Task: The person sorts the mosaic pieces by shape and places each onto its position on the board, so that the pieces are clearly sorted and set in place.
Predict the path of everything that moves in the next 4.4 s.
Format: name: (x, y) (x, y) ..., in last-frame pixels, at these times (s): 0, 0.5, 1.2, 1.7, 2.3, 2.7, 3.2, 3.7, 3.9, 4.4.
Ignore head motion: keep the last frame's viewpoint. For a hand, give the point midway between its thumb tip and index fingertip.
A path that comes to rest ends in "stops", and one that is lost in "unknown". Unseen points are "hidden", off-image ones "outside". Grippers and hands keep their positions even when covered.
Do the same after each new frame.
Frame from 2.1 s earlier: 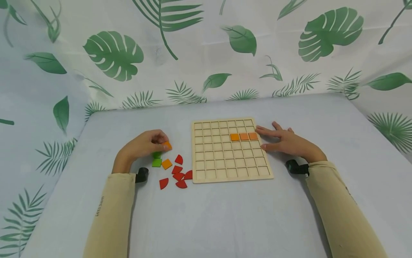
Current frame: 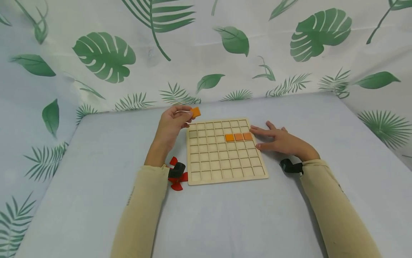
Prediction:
orange square tile: (196, 113) (205, 118) (217, 132) (217, 137) stops
left hand: (199, 111) (209, 117) (220, 131) (223, 134) (225, 135) (226, 135) (226, 134) (226, 134) (226, 133) (218, 123)

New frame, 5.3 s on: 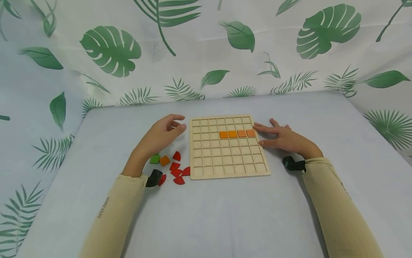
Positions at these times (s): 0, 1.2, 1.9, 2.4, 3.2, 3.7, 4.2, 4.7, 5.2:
orange square tile: (165, 161) (166, 157) (164, 147) (163, 138) (167, 103) (178, 107) (194, 112) (204, 115) (211, 122)
left hand: (193, 123) (174, 157) (171, 146) (168, 134) (172, 100) (182, 104) (197, 109) (207, 113) (215, 119)

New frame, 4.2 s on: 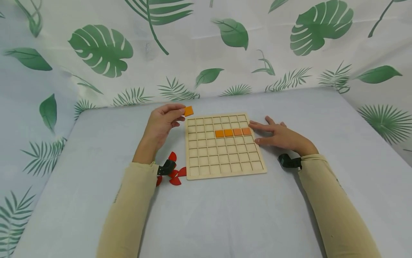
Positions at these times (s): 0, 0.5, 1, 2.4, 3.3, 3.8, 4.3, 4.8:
orange square tile: (189, 111) (199, 114) (206, 121) (211, 134) stops
left hand: (191, 109) (202, 112) (210, 118) (217, 130) (216, 131) (215, 131) (214, 128) (212, 117)

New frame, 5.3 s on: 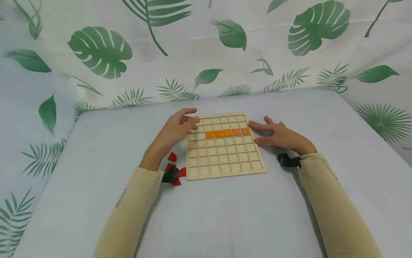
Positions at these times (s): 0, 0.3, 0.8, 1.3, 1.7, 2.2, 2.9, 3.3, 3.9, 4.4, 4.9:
green square tile: (145, 153) (145, 153) (145, 153) (145, 153) (148, 154) (149, 150) (149, 148) (149, 146) (148, 142) (151, 134) (156, 120)
left hand: (206, 114) (198, 117) (184, 121) (167, 134) (160, 146) (157, 150) (156, 147) (158, 146) (156, 139) (158, 131) (162, 118)

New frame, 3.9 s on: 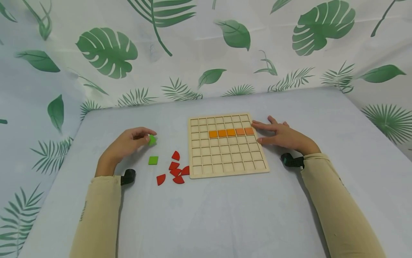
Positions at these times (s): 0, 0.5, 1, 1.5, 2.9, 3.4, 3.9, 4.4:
green square tile: (152, 140) (156, 133) (160, 119) (173, 117) (194, 122) (200, 127) (203, 131) (204, 134)
left hand: (160, 138) (162, 130) (166, 117) (178, 115) (199, 120) (205, 124) (208, 128) (209, 130)

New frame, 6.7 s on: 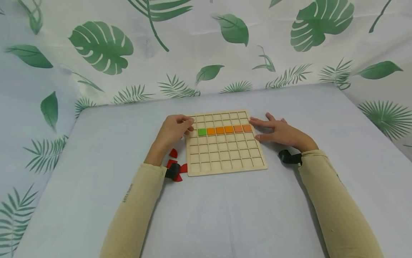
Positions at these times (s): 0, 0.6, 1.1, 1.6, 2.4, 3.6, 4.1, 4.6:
green square tile: (151, 158) (151, 158) (151, 158) (151, 158) (151, 158) (151, 154) (150, 151) (149, 148)
left hand: (201, 122) (189, 116) (187, 116) (173, 124) (167, 138) (159, 155) (158, 151) (156, 145)

